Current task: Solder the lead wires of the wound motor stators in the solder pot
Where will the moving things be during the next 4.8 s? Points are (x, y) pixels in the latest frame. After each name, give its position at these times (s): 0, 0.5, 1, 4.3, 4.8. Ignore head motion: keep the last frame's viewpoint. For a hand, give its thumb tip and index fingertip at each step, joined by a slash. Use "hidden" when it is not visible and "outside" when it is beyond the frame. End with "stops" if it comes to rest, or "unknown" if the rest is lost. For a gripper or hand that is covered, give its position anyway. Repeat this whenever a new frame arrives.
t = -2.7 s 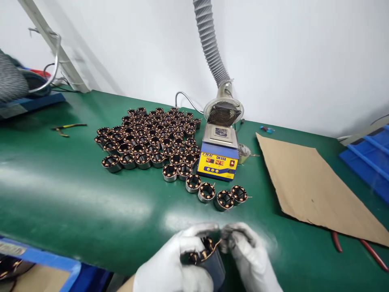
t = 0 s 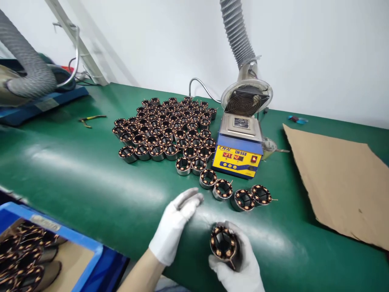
copper-wound motor stator: (225, 245) (219, 243) (219, 244) (270, 104) (271, 145)
left hand: (206, 211)/(205, 197) (209, 212)/(207, 200) (216, 225)/(209, 206) unknown
right hand: (211, 252)/(220, 227) (204, 247)/(218, 238) (205, 247)/(217, 235) (271, 83)/(271, 91) (252, 149)/(272, 123)

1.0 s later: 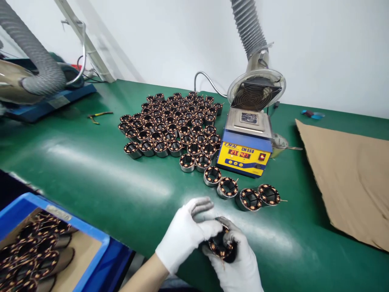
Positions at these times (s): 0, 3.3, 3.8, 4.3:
copper-wound motor stator: (222, 243) (282, 96) (283, 142) (268, 182)
right hand: (208, 245)/(221, 234) (284, 73)/(284, 81) (260, 146)/(285, 117) (254, 182)/(268, 156)

